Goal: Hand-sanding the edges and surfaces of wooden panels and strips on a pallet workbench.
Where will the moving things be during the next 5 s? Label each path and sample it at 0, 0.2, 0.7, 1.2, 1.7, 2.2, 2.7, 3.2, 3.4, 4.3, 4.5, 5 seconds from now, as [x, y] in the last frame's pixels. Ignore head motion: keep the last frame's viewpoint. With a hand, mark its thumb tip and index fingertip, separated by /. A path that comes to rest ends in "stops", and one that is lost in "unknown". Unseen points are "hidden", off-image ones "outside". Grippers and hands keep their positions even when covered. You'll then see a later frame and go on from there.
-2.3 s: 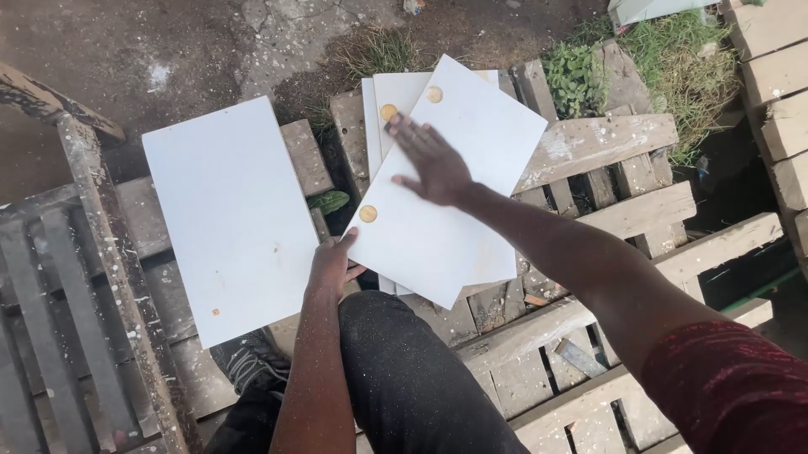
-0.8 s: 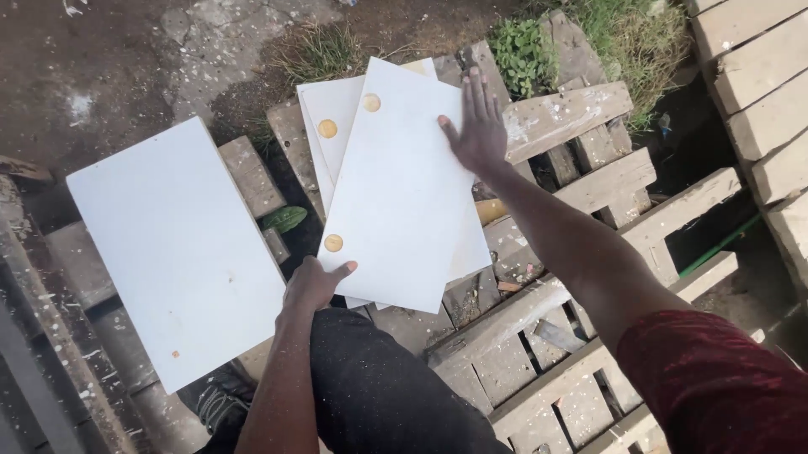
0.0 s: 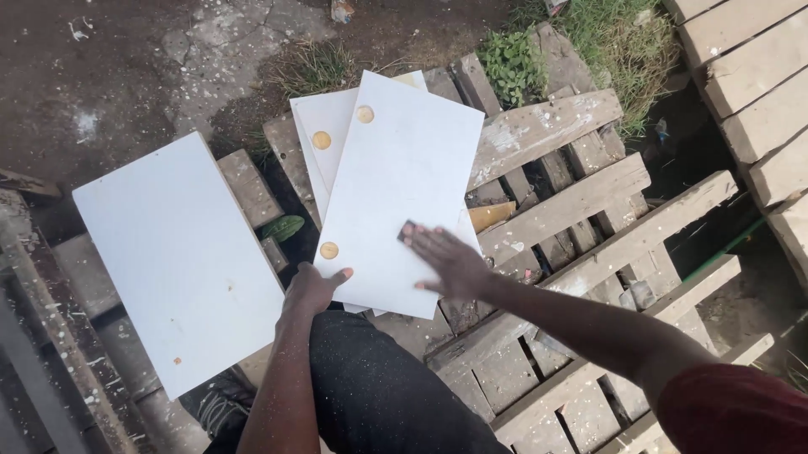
white panel with two round hinge holes: [399, 193] [400, 192] [398, 191] [396, 193] [387, 184] [403, 196] [400, 194] [400, 196] [398, 194] [436, 207] [459, 189] [413, 133]
small dark piece of sandpaper: [412, 235] [449, 122] [394, 275] [343, 275] [307, 289] [442, 102] [391, 91] [468, 133] [433, 228] [511, 232] [523, 203] [558, 75]
left hand: [346, 269]/[308, 268] [346, 268]/[309, 265] [338, 265]/[305, 262] [286, 250]/[302, 268] [271, 236]/[309, 257] [345, 271]/[317, 275] [346, 273]/[315, 258] [352, 276]/[325, 269] [335, 249]/[327, 263] [362, 233]/[342, 232] [446, 264]/[404, 215] [371, 239]/[358, 196]
right hand: [411, 288]/[403, 240] [417, 163]/[440, 124] [415, 319]/[388, 283] [360, 316]/[342, 286] [341, 305]/[309, 295] [405, 131]/[435, 96] [366, 137]/[380, 94] [439, 170]/[455, 136] [405, 267]/[421, 226] [482, 228]/[483, 221] [475, 195]/[485, 194] [553, 98]/[572, 28]

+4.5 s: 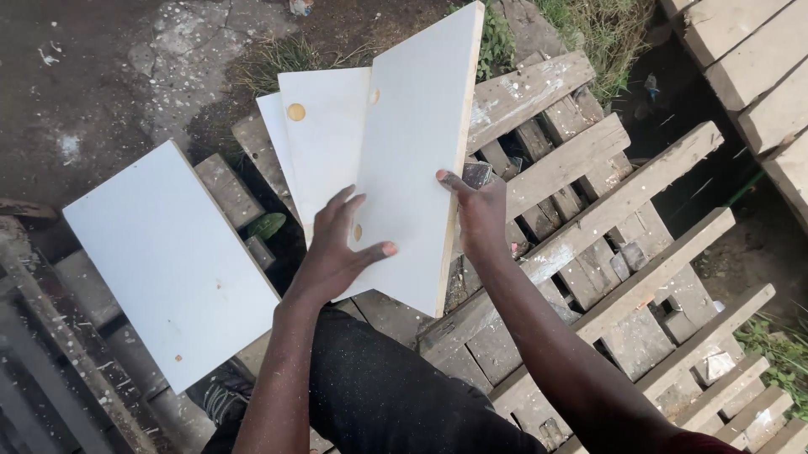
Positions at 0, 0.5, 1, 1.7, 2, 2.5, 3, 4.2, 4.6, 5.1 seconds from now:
white panel with two round hinge holes: [410, 170] [358, 120] [352, 138] [330, 153] [329, 160] [336, 172] [341, 159] [348, 162] [354, 162] [354, 161]
small dark piece of sandpaper: [476, 177] [462, 46] [308, 132] [327, 120] [387, 60] [429, 33] [382, 93] [462, 75] [446, 90] [448, 88]
left hand: [400, 244]/[363, 201] [330, 228]/[315, 188] [304, 186]/[291, 189] [299, 206]/[281, 185] [317, 196]/[293, 184] [343, 174]/[327, 167] [343, 169]/[320, 151] [349, 174]/[328, 159] [351, 169]/[331, 163] [353, 169]/[333, 164]
right hand: [427, 173]/[441, 171] [453, 69]/outside [340, 178]/[289, 141] [357, 156]/[314, 129] [428, 96]/[380, 52] [475, 61]/[427, 16] [431, 119]/[379, 90] [457, 83]/[461, 55] [434, 97]/[441, 77] [442, 83]/[452, 90]

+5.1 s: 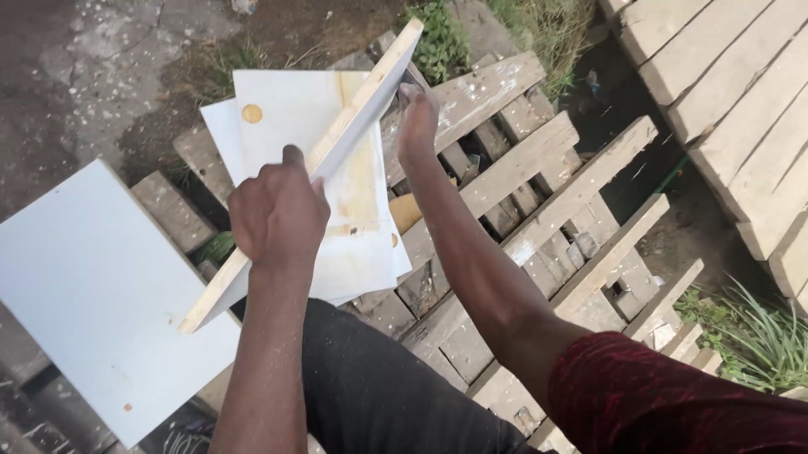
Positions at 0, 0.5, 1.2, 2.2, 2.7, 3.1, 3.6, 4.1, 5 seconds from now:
white panel with two round hinge holes: [316, 177] [319, 186] [318, 175] [324, 181] [288, 192] [311, 178] [312, 180] [348, 214] [282, 181]
small dark piece of sandpaper: [408, 96] [421, 101] [467, 43] [392, 78] [373, 83] [147, 266] [165, 267] [246, 263] [313, 111]
left hand: [314, 185]/[292, 181] [342, 162]/[319, 150] [314, 185]/[295, 176] [323, 193]/[302, 181] [169, 284]/[152, 291] [221, 243]/[187, 230] [222, 253]/[193, 237] [258, 251]/[230, 251] [246, 252]/[220, 237]
right hand: [401, 91]/[412, 98] [441, 81]/[436, 64] [458, 37]/outside [417, 126]/[384, 96] [390, 98]/[359, 67] [187, 277]/[123, 264] [217, 273]/[150, 266] [269, 270]/[223, 257] [329, 132]/[315, 99]

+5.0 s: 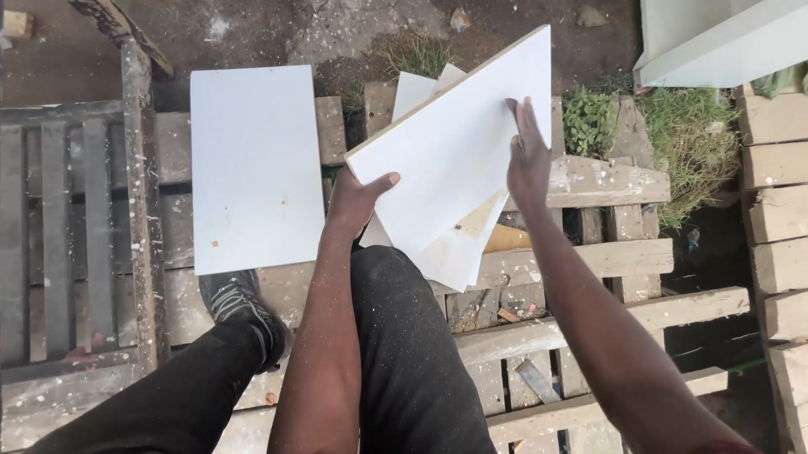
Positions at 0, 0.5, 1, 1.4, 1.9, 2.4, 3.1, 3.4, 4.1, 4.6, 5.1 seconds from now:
white panel with two round hinge holes: [457, 145] [467, 160] [455, 163] [431, 156] [416, 158] [431, 147] [432, 113] [441, 122] [397, 170] [398, 168] [389, 163]
small dark piece of sandpaper: [513, 110] [365, 157] [460, 85] [504, 143] [436, 176] [449, 134] [523, 38] [437, 27] [397, 184] [467, 133] [496, 162]
left hand: [402, 179]/[381, 160] [415, 186]/[402, 163] [417, 174]/[409, 163] [352, 161]/[353, 162] [327, 163]/[327, 178] [316, 170]/[316, 173] [368, 129]/[355, 113] [386, 135]/[368, 115] [331, 129]/[308, 88] [329, 132]/[285, 83] [329, 135]/[289, 77]
right hand: [516, 130]/[518, 103] [385, 199]/[363, 163] [447, 129]/[459, 84] [476, 162]/[500, 141] [418, 238]/[428, 179] [476, 148]/[446, 137] [525, 67]/[518, 33] [459, 78]/[440, 35] [389, 234]/[383, 199] [444, 152]/[456, 130] [472, 177]/[486, 159]

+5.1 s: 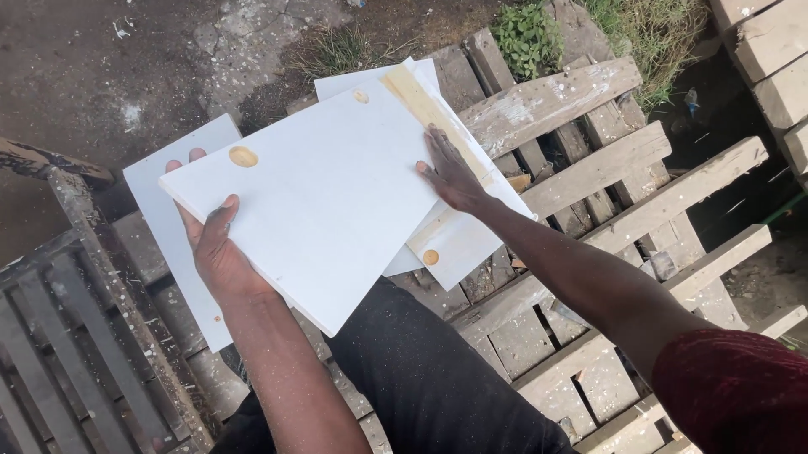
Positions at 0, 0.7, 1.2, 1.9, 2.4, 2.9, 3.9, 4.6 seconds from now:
white panel with two round hinge holes: [313, 195] [326, 202] [317, 198] [322, 213] [321, 209] [321, 215] [399, 223] [428, 205]
small dark piece of sandpaper: [432, 134] [311, 237] [322, 307] [224, 147] [276, 119] [357, 76] [393, 125] [276, 95]
left hand: [238, 200]/[172, 164] [222, 185]/[174, 151] [210, 188]/[169, 153] [176, 209]/[179, 159] [231, 201]/[184, 158] [248, 213]/[198, 150] [302, 106]/[316, 50] [261, 10]/[333, 55]
right hand: [413, 161]/[424, 134] [349, 312]/[297, 232] [326, 349]/[268, 287] [219, 185]/[208, 117] [280, 170]/[267, 109] [338, 91]/[336, 59] [393, 137]/[383, 90] [279, 170]/[233, 56]

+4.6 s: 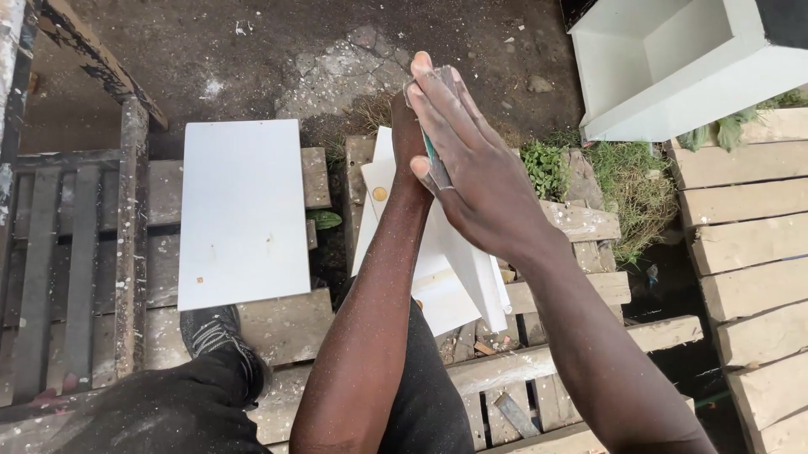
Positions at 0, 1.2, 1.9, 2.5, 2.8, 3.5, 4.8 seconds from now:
white panel with two round hinge holes: [465, 240] [429, 206] [430, 222] [442, 218] [454, 219] [335, 235] [279, 241]
small dark piece of sandpaper: [429, 120] [428, 192] [444, 248] [473, 281] [418, 128] [503, 315] [512, 284]
left hand: [423, 72]/[445, 116] [371, 68]/[408, 106] [369, 85]/[398, 106] [389, 80]/[411, 111] [400, 60]/[435, 109] [135, 180]/[209, 191] [335, 209]/[332, 199]
right hand: [411, 161]/[412, 89] [414, 249]/[401, 182] [436, 303]/[425, 236] [465, 340]/[454, 271] [399, 173]/[396, 98] [522, 316]/[501, 291] [498, 270]/[497, 271]

